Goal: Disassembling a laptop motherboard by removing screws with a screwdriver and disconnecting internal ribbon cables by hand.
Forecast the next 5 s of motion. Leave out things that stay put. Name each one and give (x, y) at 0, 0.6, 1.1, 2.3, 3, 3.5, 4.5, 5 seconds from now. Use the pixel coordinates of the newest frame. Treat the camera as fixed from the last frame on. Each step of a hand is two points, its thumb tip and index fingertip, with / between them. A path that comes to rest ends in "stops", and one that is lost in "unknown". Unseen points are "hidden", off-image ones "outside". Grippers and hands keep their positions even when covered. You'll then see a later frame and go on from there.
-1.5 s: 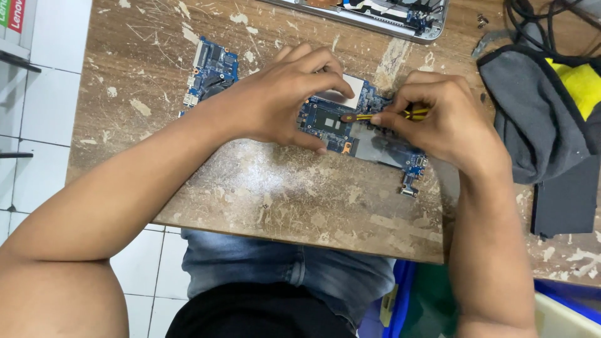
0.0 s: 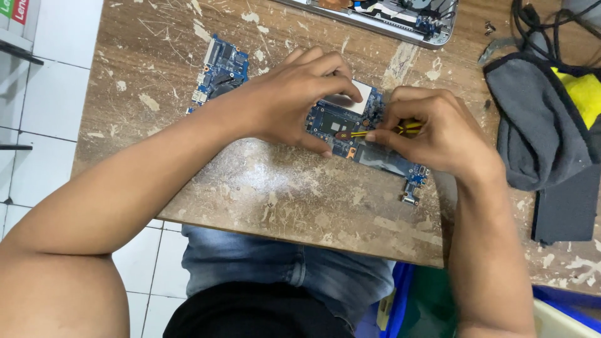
yellow and red toothbrush: (388, 131) (386, 128) (380, 121) (380, 124) (394, 124) (390, 121) (371, 117) (381, 122)
right hand: (369, 138)/(386, 137) (369, 136)/(387, 136) (362, 128)/(383, 130) (361, 129)/(382, 129) (377, 128)/(398, 131) (372, 124)/(397, 126) (355, 117)/(373, 117) (363, 126)/(388, 128)

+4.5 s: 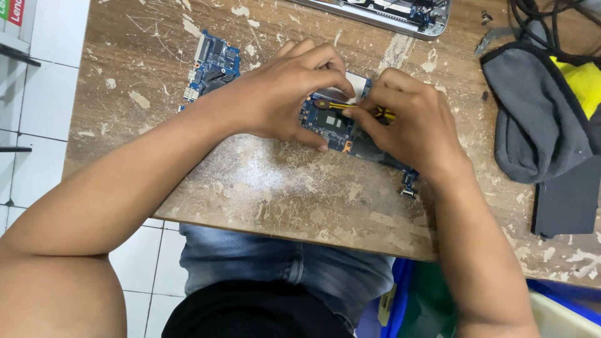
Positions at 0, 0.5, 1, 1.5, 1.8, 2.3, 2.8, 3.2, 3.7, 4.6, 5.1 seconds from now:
yellow and red toothbrush: (366, 111) (376, 116) (398, 117) (388, 114) (375, 115) (378, 127) (382, 125) (377, 123) (382, 122) (384, 125) (384, 117)
right hand: (349, 111)/(368, 111) (358, 120)/(383, 122) (381, 120)/(397, 126) (367, 120)/(393, 122) (356, 122)/(379, 124) (361, 136)/(382, 132) (364, 133)/(386, 131) (358, 132)/(377, 130) (361, 131)/(385, 131) (362, 134)/(385, 134) (363, 123)/(388, 126)

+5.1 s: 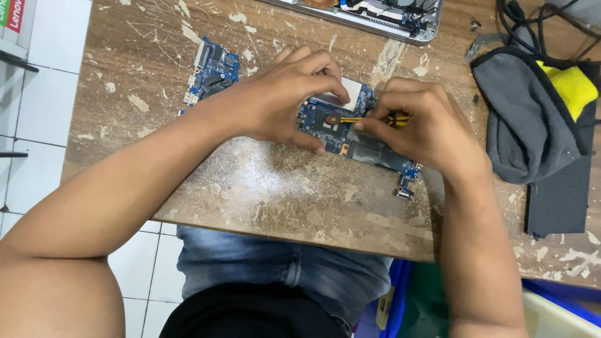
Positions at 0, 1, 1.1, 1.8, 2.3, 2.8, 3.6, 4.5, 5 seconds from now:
yellow and red toothbrush: (378, 119) (364, 121) (371, 122) (379, 119) (390, 121) (379, 129) (385, 126) (379, 103) (379, 104)
left hand: (317, 154)/(344, 105) (317, 155)/(343, 104) (317, 154)/(344, 104) (318, 155)/(344, 105) (319, 156)/(344, 107) (318, 156)/(344, 106) (319, 156)/(344, 105) (326, 140)/(353, 82) (325, 116)/(341, 99)
right hand: (358, 126)/(382, 128) (343, 127)/(360, 125) (352, 128)/(375, 129) (358, 127)/(384, 128) (369, 126)/(390, 131) (358, 138)/(377, 137) (365, 138)/(384, 137) (353, 108)/(373, 106) (352, 106)/(374, 106)

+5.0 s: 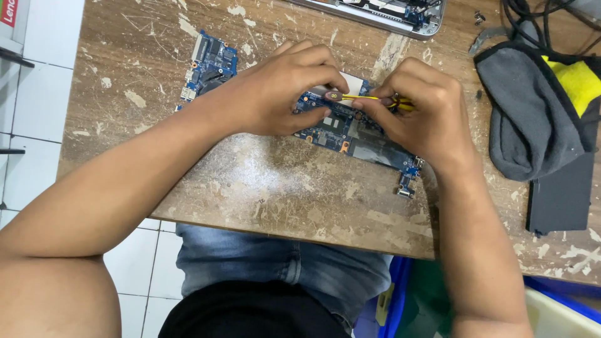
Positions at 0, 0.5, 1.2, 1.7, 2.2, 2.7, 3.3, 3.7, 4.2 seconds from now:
yellow and red toothbrush: (382, 100) (377, 105) (372, 108) (373, 108) (373, 108) (370, 105) (376, 85) (382, 89) (382, 89)
gray and yellow cloth: (540, 109) (540, 109) (540, 109) (540, 109) (540, 109) (540, 109) (540, 109) (539, 109) (526, 111)
left hand: (326, 113)/(342, 95) (328, 119)/(339, 97) (327, 119)/(339, 96) (329, 120)/(340, 98) (330, 123)/(340, 97) (328, 127)/(347, 97) (325, 127)/(340, 97) (318, 125)/(331, 97) (331, 126)/(342, 100)
right hand: (354, 102)/(377, 102) (350, 110)/(372, 107) (346, 113)/(374, 112) (347, 112)/(375, 111) (349, 111)/(377, 112) (399, 108)/(402, 107) (434, 85)/(418, 84) (502, 165)/(525, 162) (516, 167)/(517, 182)

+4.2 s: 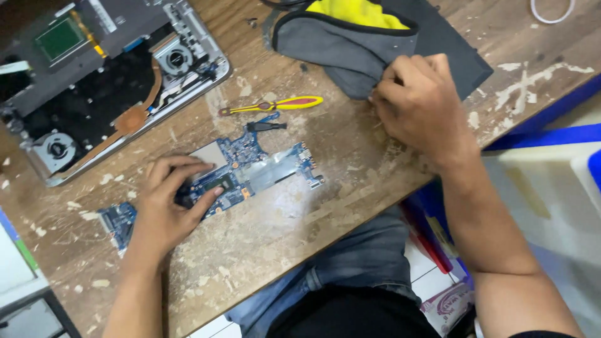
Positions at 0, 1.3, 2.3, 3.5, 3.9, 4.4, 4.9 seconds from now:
gray and yellow cloth: (347, 42) (270, 119) (276, 116) (266, 123) (259, 128) stops
left hand: (221, 189)/(211, 168) (213, 203)/(202, 174) (219, 206)/(208, 171) (223, 213)/(200, 160) (222, 212)/(202, 161) (222, 212)/(200, 160) (221, 209)/(198, 158)
right hand: (381, 87)/(391, 97) (239, 193)/(225, 179) (247, 179)/(229, 184) (226, 186)/(216, 190) (226, 197)/(214, 194) (218, 191)/(212, 192) (226, 193)/(218, 192)

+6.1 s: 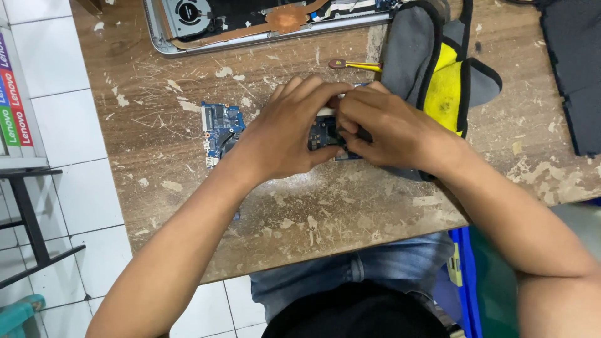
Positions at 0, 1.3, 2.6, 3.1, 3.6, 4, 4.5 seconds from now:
gray and yellow cloth: (435, 84) (436, 83) (445, 86) (443, 84) (442, 84) (471, 85) (546, 89)
right hand: (345, 135)/(355, 133) (347, 132)/(363, 137) (356, 125)/(373, 129) (355, 138)/(374, 138) (353, 136)/(374, 138) (390, 99)/(407, 115) (496, 73)/(513, 65)

